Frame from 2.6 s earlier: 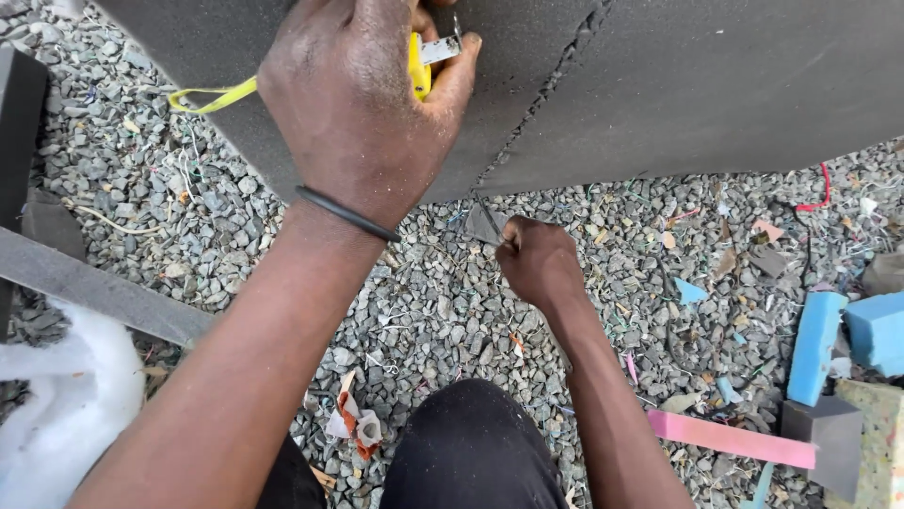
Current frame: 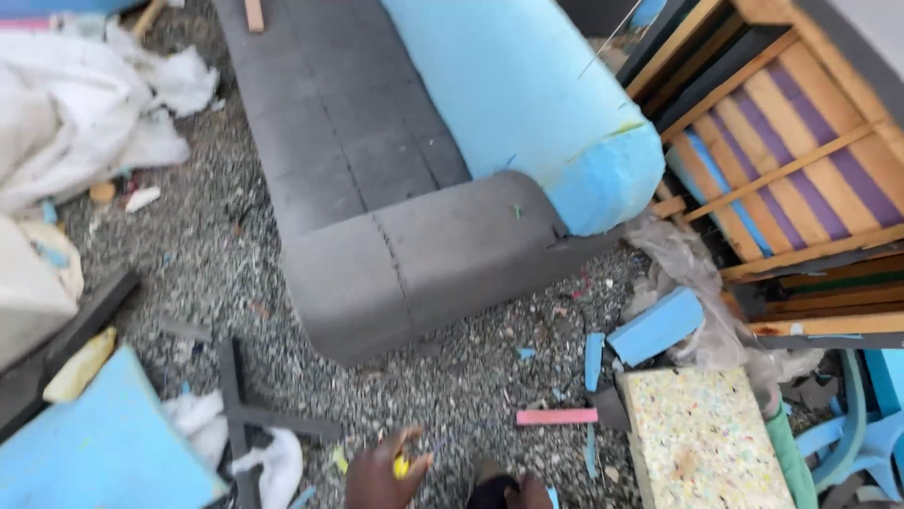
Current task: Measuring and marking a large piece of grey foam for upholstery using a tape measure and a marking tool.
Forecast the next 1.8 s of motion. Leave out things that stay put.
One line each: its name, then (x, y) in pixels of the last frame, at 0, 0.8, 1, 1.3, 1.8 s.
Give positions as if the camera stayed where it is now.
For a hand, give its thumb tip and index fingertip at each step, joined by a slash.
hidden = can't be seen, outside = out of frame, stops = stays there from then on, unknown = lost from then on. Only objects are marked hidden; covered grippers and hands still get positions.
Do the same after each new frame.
yellow tape measure: (401, 465) (519, 312) (506, 302) (433, 294) (320, 335)
long dark metal blade (marking tool): hidden (527, 217) (523, 214) (574, 225) (602, 238)
left hand: (432, 457)/(425, 431) (546, 260)/(517, 243) (552, 271)/(521, 248) (471, 272)/(458, 278) (365, 302)/(353, 313)
right hand: (509, 490)/(521, 486) (533, 274)/(517, 268) (529, 275)/(529, 271) (546, 224)/(543, 230) (565, 233)/(565, 233)

